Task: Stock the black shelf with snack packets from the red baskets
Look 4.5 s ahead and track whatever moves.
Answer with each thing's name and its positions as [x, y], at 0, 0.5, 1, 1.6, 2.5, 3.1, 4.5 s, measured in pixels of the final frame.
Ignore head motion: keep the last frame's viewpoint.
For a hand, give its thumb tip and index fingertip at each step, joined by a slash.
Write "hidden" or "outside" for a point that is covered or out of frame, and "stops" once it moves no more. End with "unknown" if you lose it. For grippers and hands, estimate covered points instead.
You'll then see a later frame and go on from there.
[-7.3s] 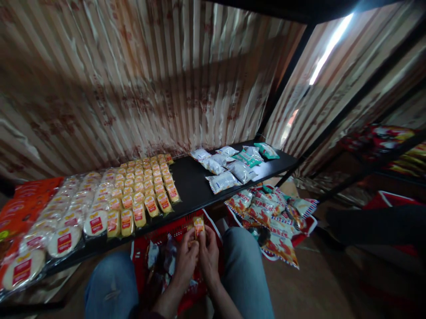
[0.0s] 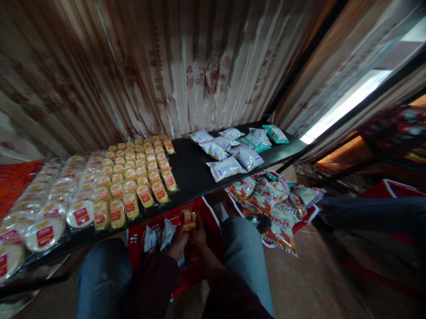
small yellow cake packet: [189, 220] [189, 219] [188, 218] [184, 226] stops

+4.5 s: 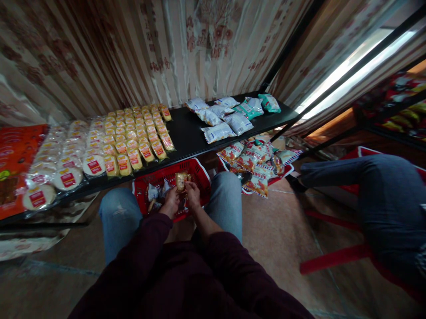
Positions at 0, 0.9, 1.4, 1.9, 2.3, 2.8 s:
small yellow cake packet: [181, 182] [181, 180] [185, 179] [189, 177] [194, 174] [198, 170]
right hand: [186, 184]/[186, 183] [187, 184]/[186, 181] [189, 183]/[187, 184] [197, 182]/[195, 180] [197, 179]/[194, 179] [200, 175]/[200, 173]

